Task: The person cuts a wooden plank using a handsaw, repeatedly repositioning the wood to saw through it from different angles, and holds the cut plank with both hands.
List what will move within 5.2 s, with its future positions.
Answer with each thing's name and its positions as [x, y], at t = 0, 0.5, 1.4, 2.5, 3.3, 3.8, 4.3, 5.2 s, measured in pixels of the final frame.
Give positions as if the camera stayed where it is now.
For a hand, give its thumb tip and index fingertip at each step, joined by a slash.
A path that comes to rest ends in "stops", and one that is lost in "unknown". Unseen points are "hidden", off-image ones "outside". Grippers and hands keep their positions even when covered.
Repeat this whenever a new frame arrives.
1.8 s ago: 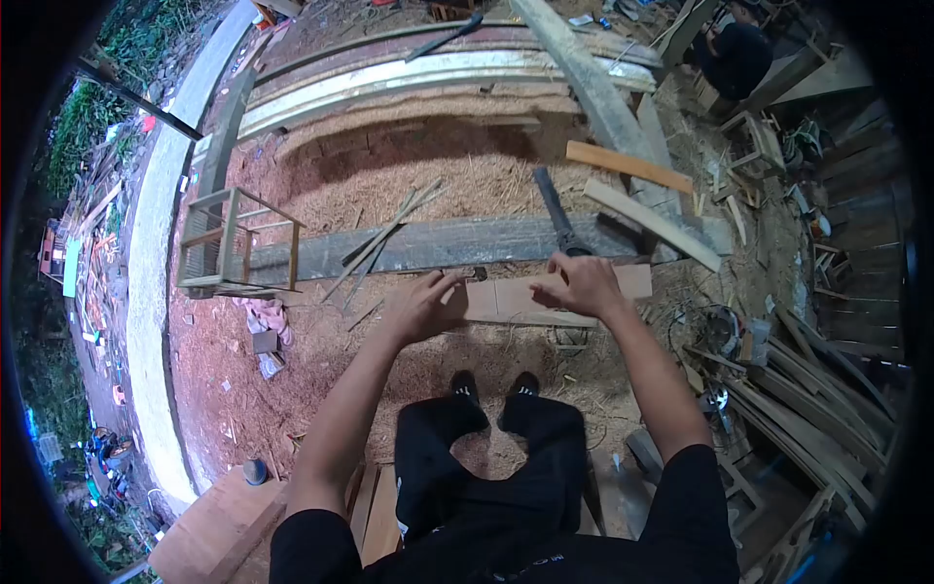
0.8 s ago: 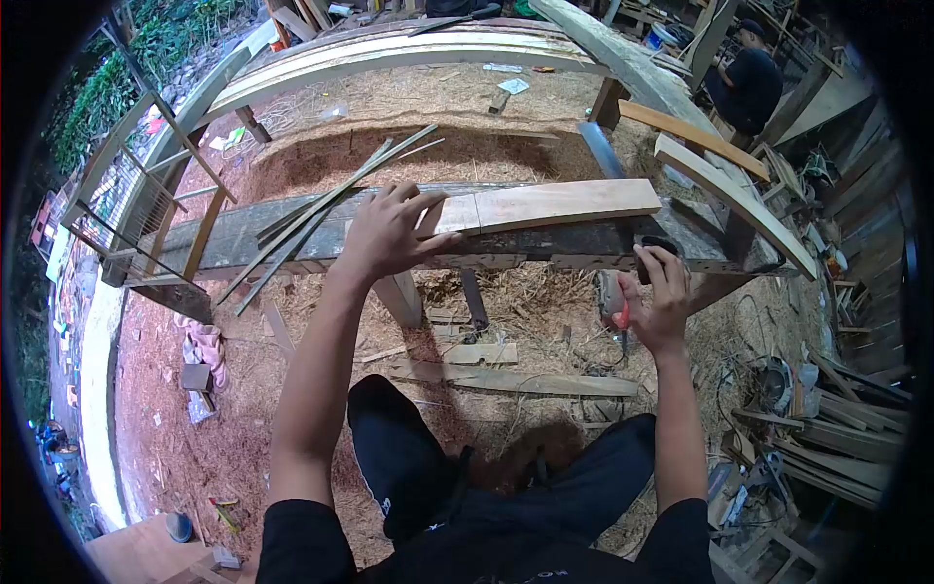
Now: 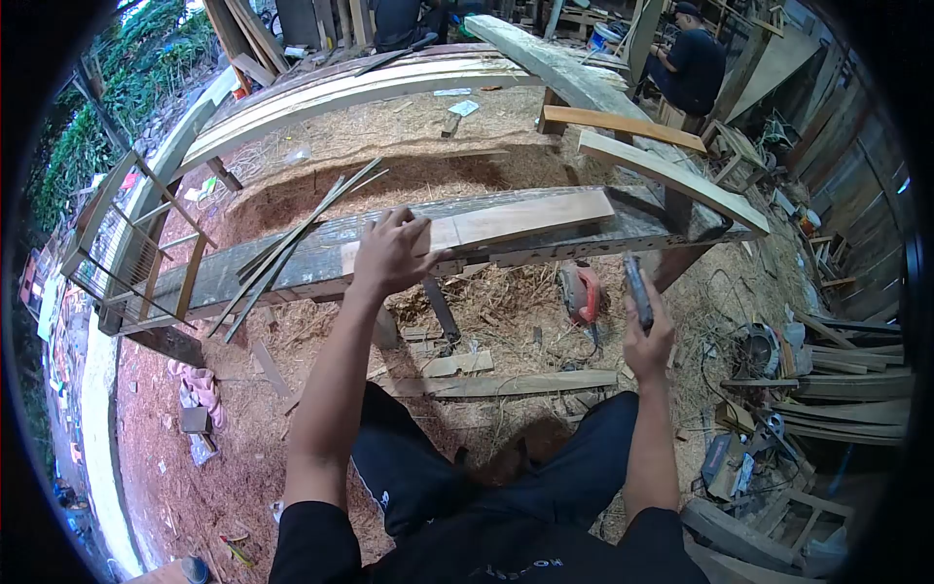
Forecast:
light wooden plank with pencil line: [485, 226] [515, 226] stops
handsaw: [628, 260] [546, 279] [524, 286] [521, 285] [514, 284] [515, 283] [519, 318] [546, 282]
left hand: [445, 254]/[424, 222] [487, 249]/[474, 216] [484, 244]/[473, 219] [488, 249]/[474, 221] [471, 208]/[458, 210] [479, 246]/[480, 213] [489, 244]/[482, 213] [495, 242]/[478, 218]
right hand: [629, 301]/[643, 273] [566, 341]/[574, 306] [562, 351]/[551, 320] [549, 345]/[545, 309] [527, 336]/[518, 360] [534, 332]/[522, 359] [533, 377]/[527, 398] [592, 357]/[564, 355]

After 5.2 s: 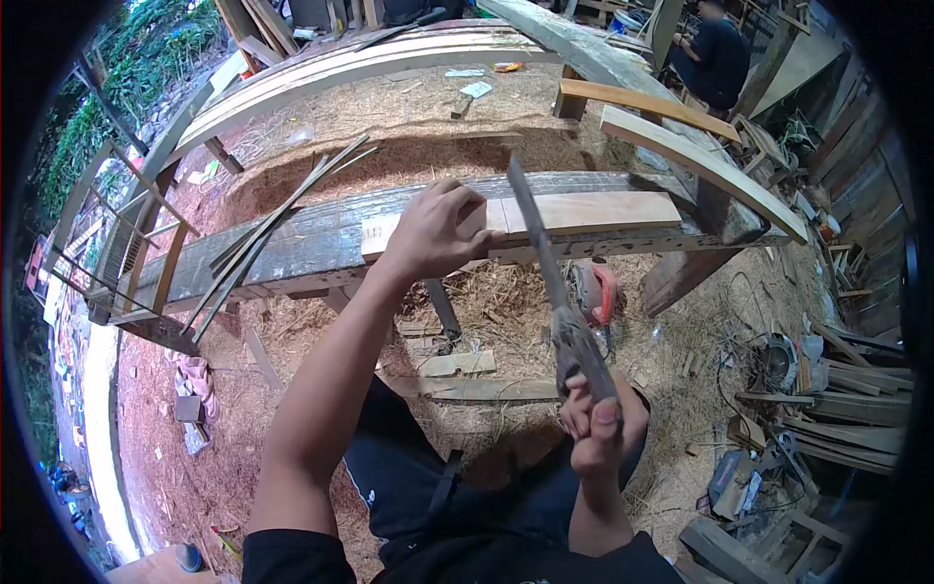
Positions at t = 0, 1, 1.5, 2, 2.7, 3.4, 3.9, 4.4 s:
light wooden plank with pencil line: [522, 216] [527, 209] [529, 214] [533, 218] [534, 215] [531, 207] [531, 208] [526, 195]
handsaw: [556, 289] [532, 280] [530, 290] [524, 277] [527, 276] [523, 312] [527, 308] [597, 257]
left hand: [495, 235]/[475, 205] [478, 189]/[460, 196] [480, 198]/[468, 200] [493, 211]/[473, 202] [489, 205]/[475, 194] [490, 201]/[475, 192] [489, 202]/[476, 193] [488, 186]/[467, 182]
right hand: [609, 401]/[573, 386] [573, 375]/[547, 377] [573, 377]/[546, 385] [551, 368]/[534, 380] [553, 366]/[536, 380] [551, 410]/[534, 415] [550, 405]/[529, 414] [657, 363]/[623, 378]

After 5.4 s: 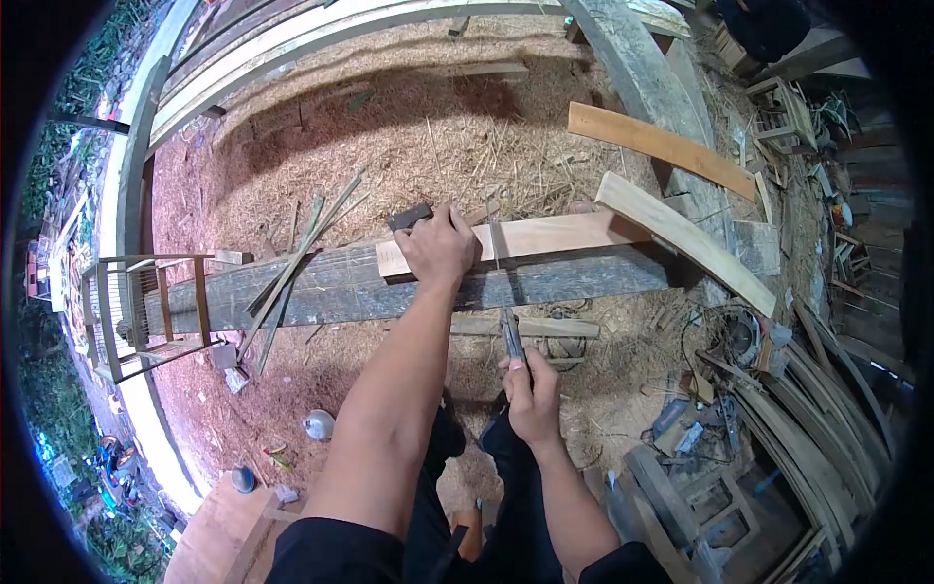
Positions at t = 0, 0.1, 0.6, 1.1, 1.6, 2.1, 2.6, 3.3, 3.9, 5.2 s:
light wooden plank with pencil line: [517, 238] [514, 234] [510, 223] [508, 212] [505, 215] [504, 207] [500, 209] stops
handsaw: [505, 289] [503, 285] [499, 265] [503, 244] [499, 234] [511, 240] [510, 253] [497, 232] [505, 239] [499, 243]
left hand: [455, 210]/[447, 216] [453, 207]/[446, 215] [467, 196]/[460, 225] [460, 187]/[453, 213] stops
right hand: [514, 358]/[504, 369] [514, 351]/[502, 364] [515, 331]/[506, 352] [522, 291]/[523, 310] [518, 283]/[521, 297] [536, 294]/[542, 314] [533, 302]/[547, 328] [516, 283]/[529, 305] [531, 287]/[539, 319] [512, 289]/[523, 315]

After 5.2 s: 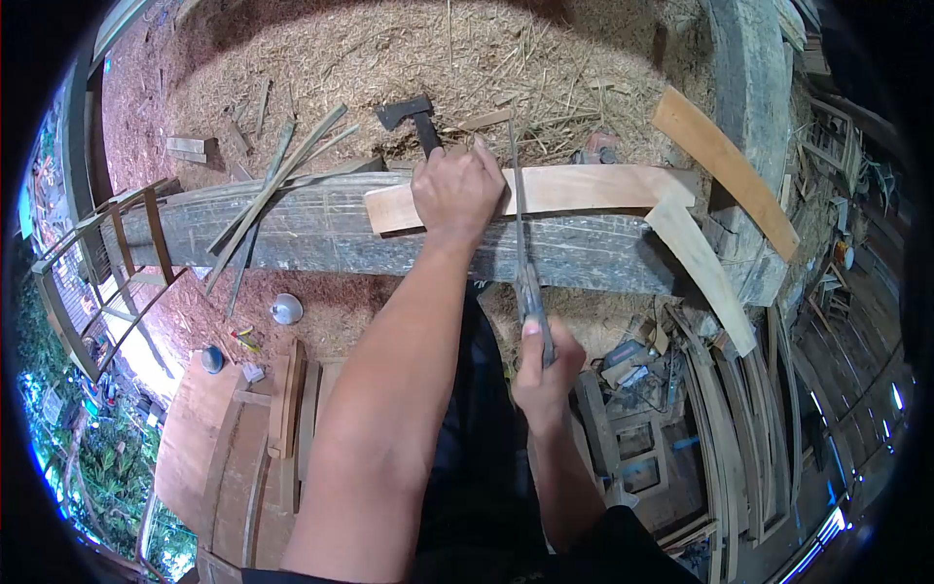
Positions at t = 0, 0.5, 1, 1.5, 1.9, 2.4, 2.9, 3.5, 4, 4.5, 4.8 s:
light wooden plank with pencil line: [531, 190] [539, 193] [531, 193] [532, 192] [532, 189] [537, 193] [534, 201] [528, 207] [528, 197] [537, 222] [540, 224]
handsaw: [522, 245] [536, 234] [550, 268] [522, 264] [521, 257] [523, 251] [523, 252] [514, 279] [521, 259] [518, 268] [518, 274]
left hand: [476, 141]/[467, 167] [481, 142]/[472, 166] [482, 147]/[472, 172] [487, 145]/[476, 161] [493, 149]/[477, 157] [489, 145]/[475, 163] [499, 216]/[496, 183] [484, 220]/[484, 179] [484, 220]/[483, 177] [491, 236]/[494, 192] [487, 234]/[497, 193]
right hand: [527, 317]/[529, 342] [562, 310]/[556, 333] [568, 370]/[546, 380] [531, 340]/[519, 353] [528, 329]/[519, 344] [530, 329]/[514, 340] [526, 329]/[515, 343] [520, 356]/[511, 368] [522, 339]/[513, 351] [523, 344]/[510, 356] [524, 351]/[511, 363]

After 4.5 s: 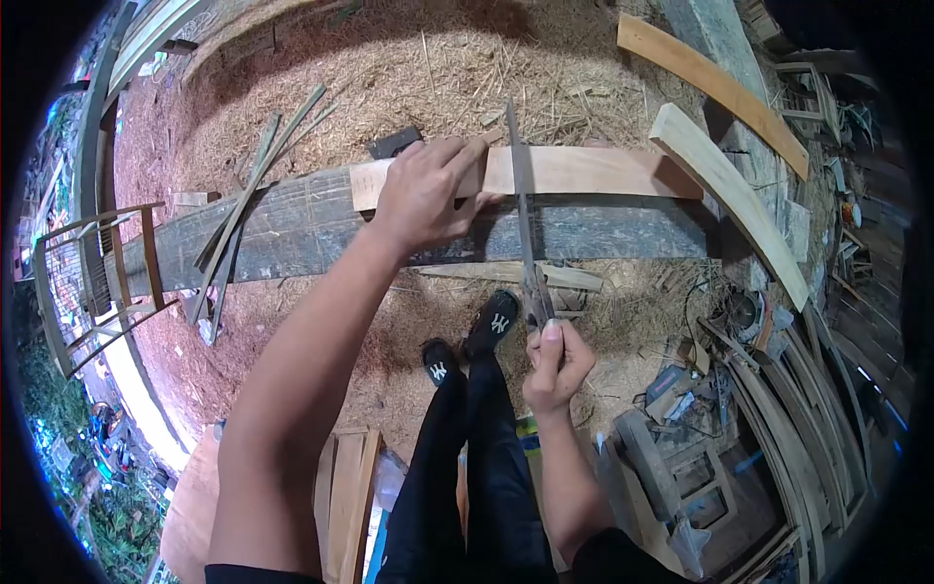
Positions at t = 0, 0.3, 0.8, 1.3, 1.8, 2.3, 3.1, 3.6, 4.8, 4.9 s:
handsaw: [525, 231] [526, 237] [525, 250] [527, 238] [524, 236] [529, 235] [525, 243] [526, 229] [526, 257] [527, 217]
right hand: [549, 325]/[536, 349] [552, 333]/[539, 359] [546, 341]/[532, 367] [545, 330]/[533, 354] [542, 325]/[530, 353] [545, 327]/[529, 350] [541, 341]/[524, 364] [542, 317]/[524, 342] [545, 347]/[530, 366] [545, 308]/[527, 337]

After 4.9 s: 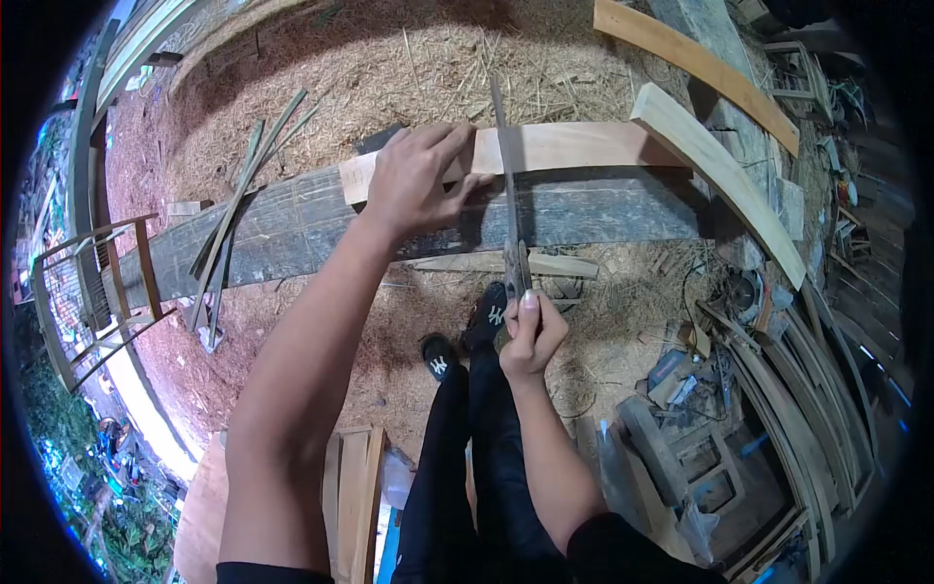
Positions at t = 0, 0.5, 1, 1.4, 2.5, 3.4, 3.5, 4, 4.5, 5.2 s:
handsaw: [511, 204] [515, 245] [510, 198] [515, 220] [520, 238] [518, 210] [521, 216] [518, 227] [518, 214] [577, 220]
left hand: [472, 180]/[468, 127] [475, 180]/[470, 129] [473, 178]/[469, 124] [475, 175]/[469, 125] [477, 178]/[473, 127] [487, 157]/[475, 124] [491, 127]/[474, 131] [468, 108]/[455, 125] [472, 114]/[459, 130] [464, 105]/[456, 122]
right hand: [533, 295]/[518, 325] [536, 344]/[522, 371] [527, 292]/[514, 319] [535, 311]/[520, 340] [543, 329]/[530, 356] [548, 305]/[533, 333] [547, 309]/[533, 337] [543, 318]/[530, 344] [542, 311]/[532, 338] [577, 349]/[565, 352]

